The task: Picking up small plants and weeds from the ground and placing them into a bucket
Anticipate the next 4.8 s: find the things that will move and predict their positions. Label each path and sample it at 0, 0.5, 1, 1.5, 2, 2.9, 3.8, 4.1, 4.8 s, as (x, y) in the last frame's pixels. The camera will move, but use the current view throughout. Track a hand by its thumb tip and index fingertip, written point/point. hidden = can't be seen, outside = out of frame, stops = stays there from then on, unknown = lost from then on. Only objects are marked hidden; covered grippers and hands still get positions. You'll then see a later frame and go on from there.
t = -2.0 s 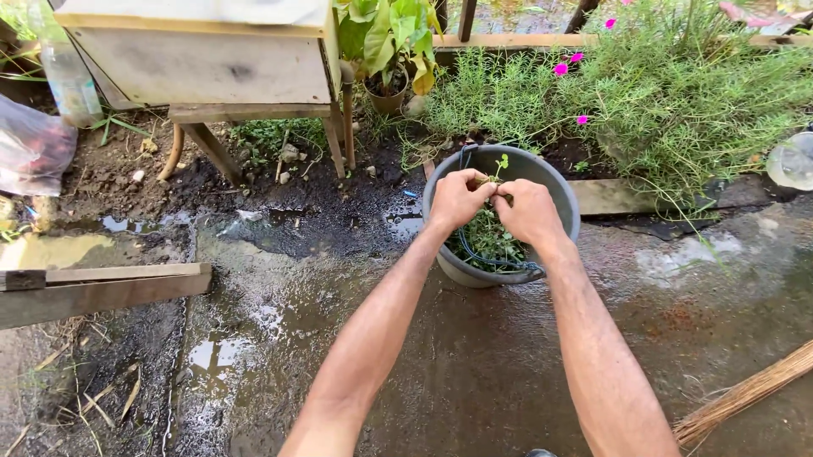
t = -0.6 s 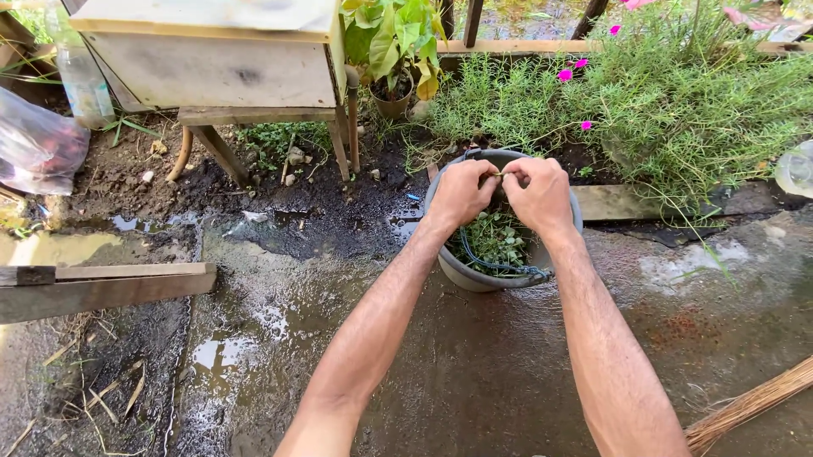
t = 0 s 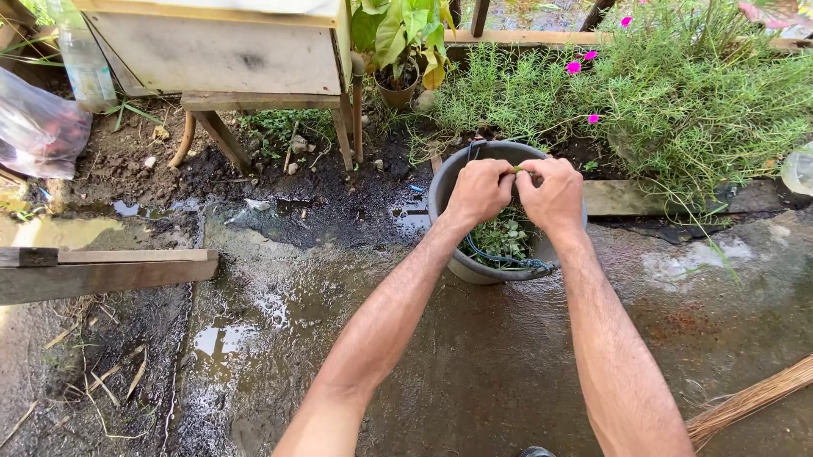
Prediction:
gray plastic bucket: (506, 215) (506, 215) (506, 215) (507, 212) (339, 185) outside outside (5, 129) (59, 167)
small green weed sprig: (516, 170) (515, 178) (516, 198) hidden hidden hidden hidden hidden hidden
left hand: (512, 175)/(515, 178) (509, 168)/(513, 162) (493, 174)/(492, 165) (459, 191)/(444, 179) (282, 159)/(251, 154) outside outside outside (9, 193)/outside
right hand: (521, 171)/(517, 168) (520, 183)/(520, 168) (524, 195)/(530, 180) (573, 230)/(574, 211) (412, 187)/(413, 158) outside outside (60, 75)/(35, 75) (86, 128)/(79, 124)

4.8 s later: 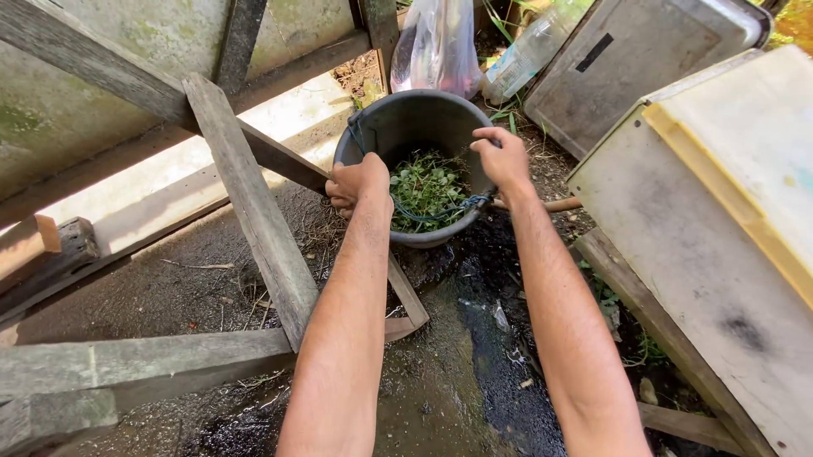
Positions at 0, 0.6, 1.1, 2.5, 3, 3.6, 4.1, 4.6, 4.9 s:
leafy weed with stem: hidden hidden hidden hidden hidden (608, 309) (598, 308) (523, 299) (479, 282)
left hand: (369, 164)/(341, 167) (491, 247)/(492, 238) (541, 329)/(548, 318) (554, 320)/(563, 298) (548, 318)/(554, 303) (554, 324)/(559, 310) (548, 312)/(555, 295) (512, 309)/(523, 297) (470, 283)/(474, 280)
right hand: (470, 145)/(470, 134) (494, 241)/(498, 223) (554, 324)/(551, 306) (590, 301)/(592, 303) (597, 310)/(602, 301) (612, 308)/(608, 324) (594, 306)/(592, 303) (526, 298)/(523, 298) (485, 278)/(484, 280)

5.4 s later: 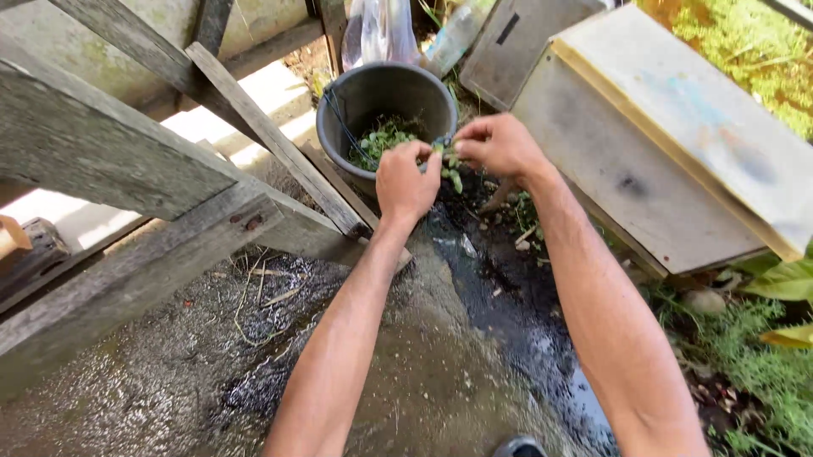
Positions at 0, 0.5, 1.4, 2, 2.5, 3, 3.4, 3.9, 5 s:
leafy weed with stem: (450, 163) (487, 182) (493, 175) (443, 152) (450, 106) (456, 71) (504, 90) (537, 123) (477, 86)
left hand: (437, 155)/(434, 158) (480, 179)/(478, 168) (496, 164)/(497, 167) (426, 140)/(432, 143) (431, 86)/(430, 86) (448, 75)/(444, 65) (502, 95)/(494, 77) (531, 117)/(532, 115) (472, 92)/(471, 103)
right hand: (456, 148)/(453, 140) (495, 179)/(489, 169) (500, 168)/(497, 162) (443, 134)/(439, 139) (466, 95)/(462, 82) (457, 75)/(450, 69) (510, 114)/(505, 106) (534, 126)/(532, 121) (481, 89)/(477, 88)

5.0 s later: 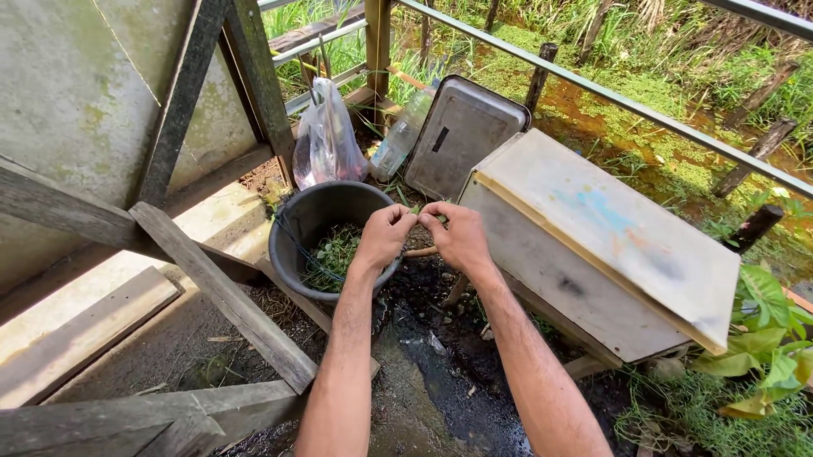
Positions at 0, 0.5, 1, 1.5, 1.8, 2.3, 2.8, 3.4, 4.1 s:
leafy weed with stem: (417, 212) (347, 213) hidden hidden hidden hidden hidden hidden hidden
left hand: (413, 216)/(414, 225) (355, 216)/(347, 212) (363, 225)/(336, 224) (364, 230)/(346, 224) (364, 229)/(348, 224) (417, 249)/(404, 236) (450, 325)/(448, 319) (443, 334)/(440, 328) (441, 330)/(439, 326)
right hand: (421, 216)/(417, 215) (384, 229)/(380, 226) (373, 239)/(362, 226) (372, 235)/(372, 215) (371, 245)/(370, 216) (424, 272)/(424, 237) (482, 345)/(475, 321) (470, 334)/(470, 328) (452, 316)/(454, 317)

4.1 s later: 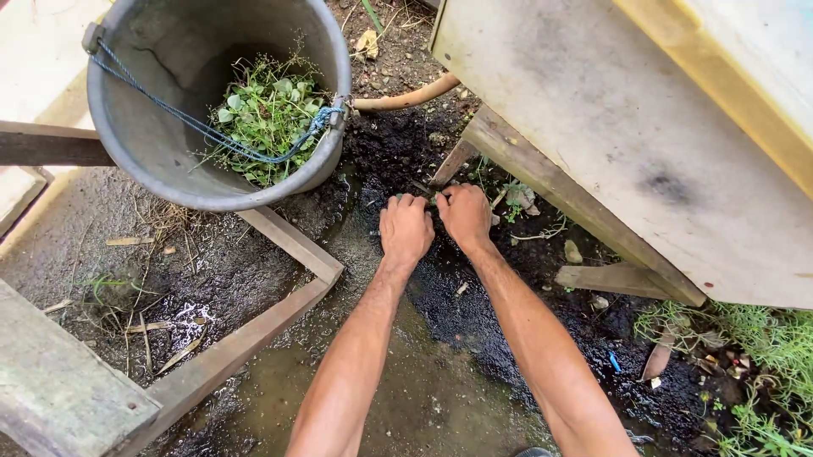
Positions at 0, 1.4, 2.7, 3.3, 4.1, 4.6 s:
thin weed stalk: hidden (500, 190) (440, 182) (295, 92) (265, 72) (255, 78)
left hand: (427, 214)/(425, 208) (468, 211)/(466, 207) (430, 188)/(429, 180) (270, 98)/(274, 93) (237, 111)/(214, 91) (202, 97)/(235, 123)
right hand: (442, 195)/(445, 195) (500, 190)/(497, 195) (453, 184)/(451, 182) (315, 92)/(314, 92) (271, 62)/(273, 54) (262, 68)/(266, 73)

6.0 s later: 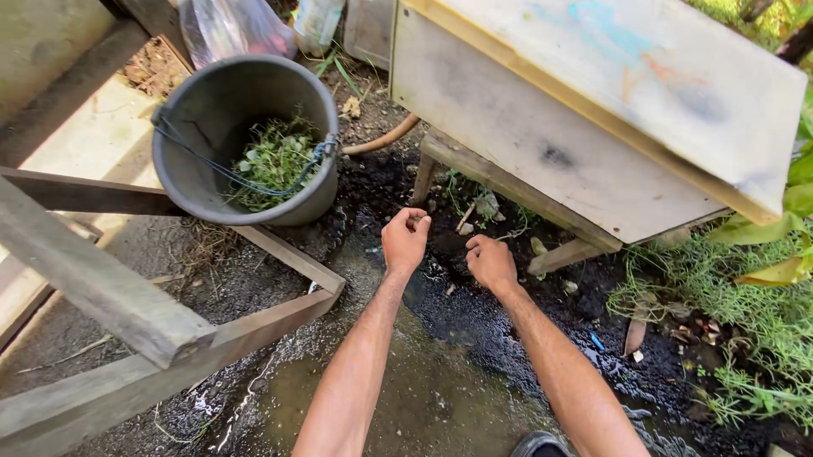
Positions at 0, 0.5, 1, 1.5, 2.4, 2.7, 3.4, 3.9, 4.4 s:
small pale stick: (466, 216) (466, 216) (466, 216) (466, 216) (466, 216) (485, 219) hidden hidden hidden
left hand: (426, 220)/(424, 216) (458, 235)/(458, 230) (461, 230)/(463, 227) (462, 225)/(465, 219) (471, 227)/(468, 226) (482, 227)/(480, 226) (470, 223)/(474, 220) (468, 218)/(471, 207) (471, 214)/(466, 211)
right hand: (472, 253)/(467, 246) (489, 235)/(490, 227) (484, 226)/(484, 227) (497, 214)/(491, 223) (492, 210)/(489, 230) (503, 207)/(500, 228) (501, 217)/(503, 236) (478, 193)/(483, 210) (491, 232)/(490, 223)

